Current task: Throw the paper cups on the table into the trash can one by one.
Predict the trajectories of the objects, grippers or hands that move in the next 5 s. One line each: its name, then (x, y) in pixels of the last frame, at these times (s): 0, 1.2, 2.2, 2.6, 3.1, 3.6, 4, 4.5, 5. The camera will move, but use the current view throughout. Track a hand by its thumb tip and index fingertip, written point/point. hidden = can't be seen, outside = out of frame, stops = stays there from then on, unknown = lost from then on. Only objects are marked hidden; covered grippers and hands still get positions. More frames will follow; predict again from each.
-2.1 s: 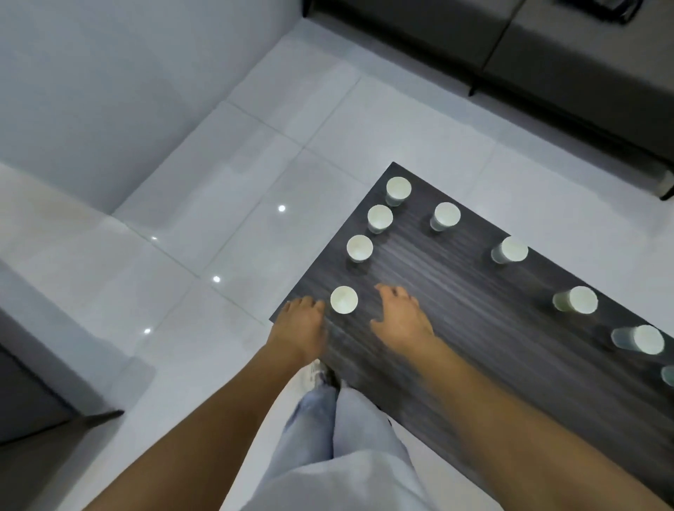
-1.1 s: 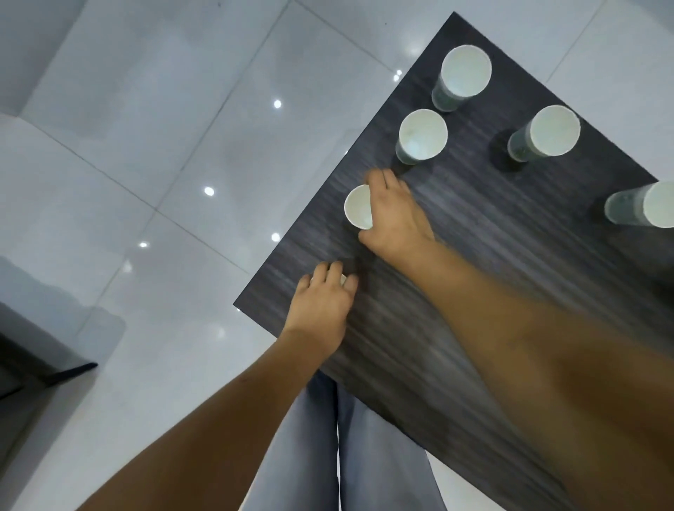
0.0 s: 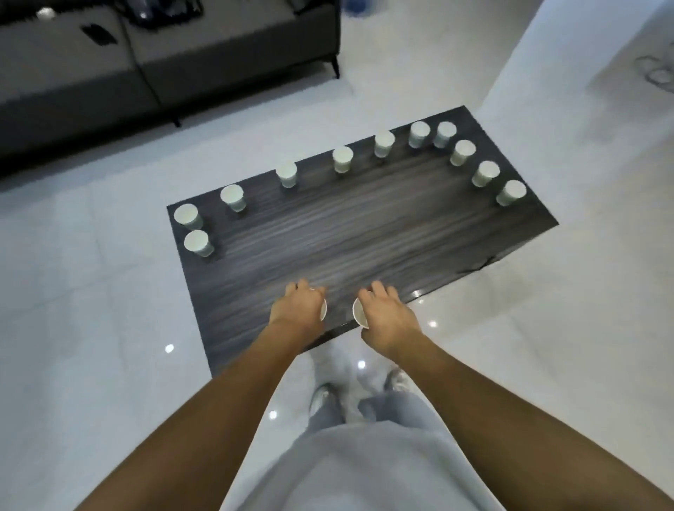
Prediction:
white paper cup: (318, 308) outside outside outside outside outside outside outside outside
white paper cup: (362, 312) outside outside outside outside outside outside outside outside
left hand: (318, 318)/(320, 292) outside outside outside outside outside outside outside outside
right hand: (368, 328)/(361, 296) outside outside outside outside outside outside outside outside

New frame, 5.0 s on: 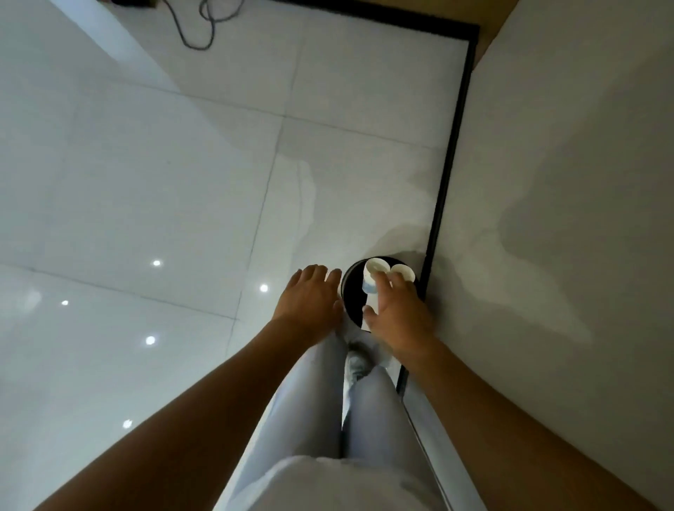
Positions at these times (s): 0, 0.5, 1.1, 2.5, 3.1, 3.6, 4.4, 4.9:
left hand: (343, 294)/(338, 262) outside/(98, 505) outside outside outside outside outside outside
right hand: (363, 299)/(372, 266) (162, 494)/(136, 443) outside outside outside outside outside outside

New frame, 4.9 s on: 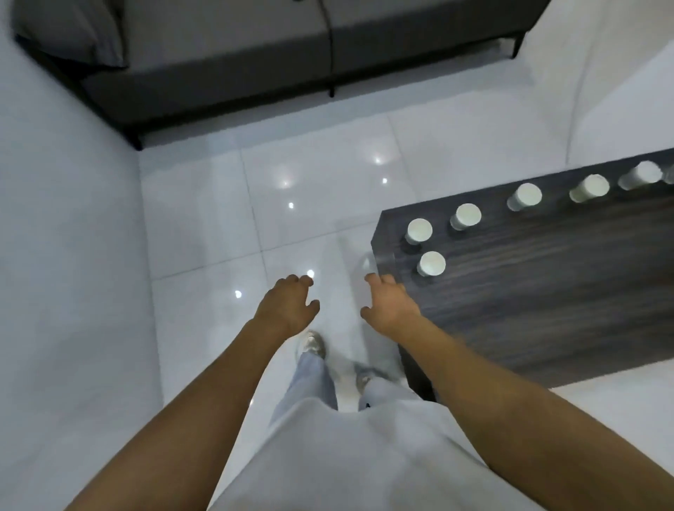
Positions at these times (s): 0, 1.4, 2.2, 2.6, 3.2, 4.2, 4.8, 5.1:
white paper cup: (418, 232) (418, 232) (487, 249) (532, 374) outside outside outside outside
white paper cup: (431, 264) (431, 264) (473, 288) (497, 416) outside outside outside outside
left hand: (316, 297)/(308, 277) (421, 242)/(441, 236) (478, 253)/(501, 255) (520, 375)/(551, 387) outside outside outside outside
right hand: (367, 306)/(369, 276) (421, 256)/(445, 250) (462, 281)/(488, 286) (490, 402)/(517, 424) outside outside outside outside

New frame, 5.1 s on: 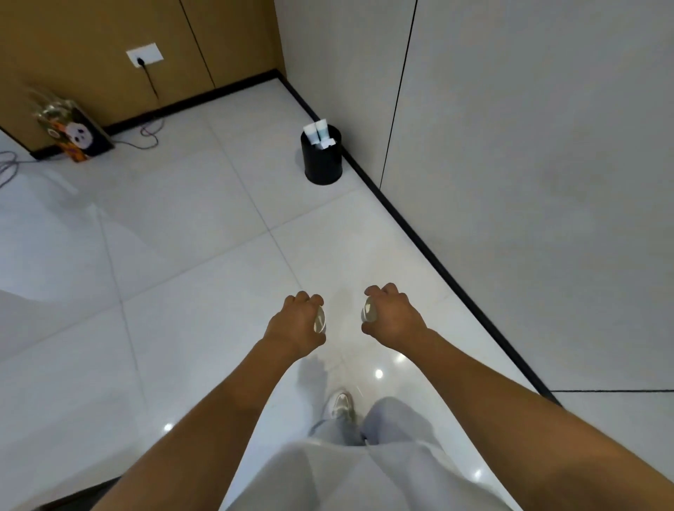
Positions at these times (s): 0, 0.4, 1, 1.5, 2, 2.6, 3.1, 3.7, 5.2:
white paper cup: (319, 319) (336, 185) (320, 84) (300, 36) (291, 49) (304, 98) (304, 101) hidden hidden
white paper cup: (369, 312) (376, 196) (353, 97) (334, 54) (319, 67) (318, 121) stops
left hand: (325, 329)/(320, 298) (339, 198)/(334, 180) (323, 102)/(317, 91) (304, 56)/(298, 52) (297, 71)/(288, 68) (312, 120)/(307, 116) (314, 126)/(306, 122) (279, 67)/(270, 69) (37, 275)/(25, 299)
right hand: (364, 324)/(367, 291) (373, 200)/(374, 181) (350, 96)/(350, 88) (329, 53)/(331, 49) (316, 65)/(316, 62) (316, 119)/(316, 116) (319, 125)/(315, 119) (286, 66)/(278, 66) (35, 253)/(14, 277)

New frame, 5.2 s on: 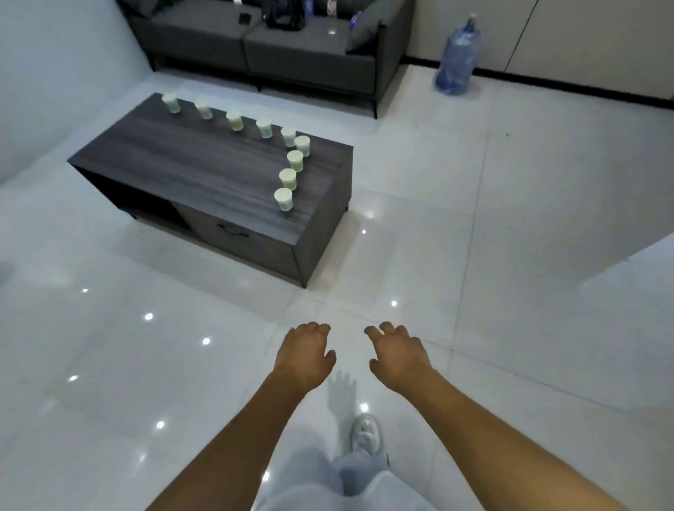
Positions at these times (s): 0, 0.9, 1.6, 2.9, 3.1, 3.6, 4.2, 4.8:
white paper cup: (283, 198) (283, 198) (283, 198) (274, 176) (276, 174) (336, 245) (474, 405) outside
white paper cup: (288, 178) (288, 178) (288, 178) (276, 156) (274, 153) (311, 215) (433, 387) outside
left hand: (333, 346)/(327, 323) (295, 168)/(289, 167) (282, 155)/(274, 160) (280, 171)/(263, 171) (282, 168)/(264, 172) (342, 233)/(324, 251) (477, 387)/(476, 432) outside
right hand: (376, 355)/(369, 326) (319, 158)/(315, 151) (293, 137)/(283, 137) (284, 160)/(268, 162) (282, 156)/(265, 162) (316, 214)/(302, 229) (434, 378)/(427, 417) outside

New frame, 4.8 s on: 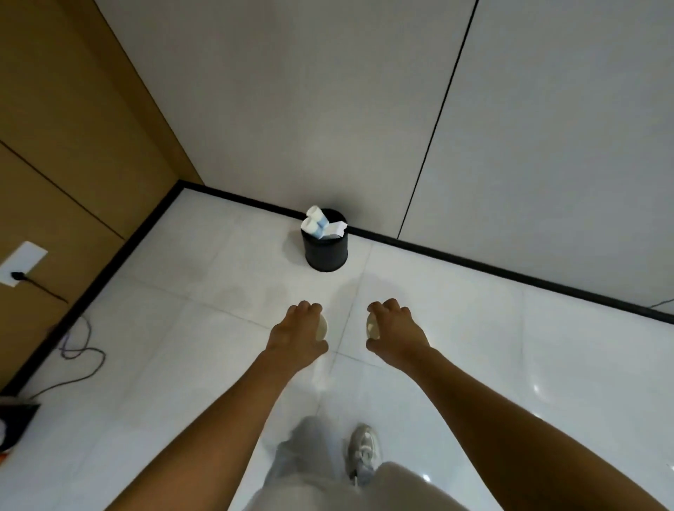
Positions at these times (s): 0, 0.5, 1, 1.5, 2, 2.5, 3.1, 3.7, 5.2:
white paper cup: (321, 328) (284, 208) (283, 163) (287, 167) (297, 206) (308, 218) hidden hidden hidden
white paper cup: (373, 326) (322, 199) (310, 147) (303, 144) (300, 191) (311, 209) (292, 164) hidden hidden
left hand: (324, 339)/(319, 307) (289, 211)/(282, 194) (289, 162)/(277, 154) (293, 164)/(277, 164) (301, 204)/(287, 204) (313, 216)/(299, 217) (288, 190)/(277, 199) (323, 302)/(315, 323) unknown
right hand: (369, 339)/(370, 305) (319, 210)/(321, 190) (310, 156)/(307, 145) (304, 155)/(299, 147) (302, 198)/(295, 192) (316, 215)/(304, 210) (290, 187)/(274, 189) (316, 283)/(294, 303) unknown

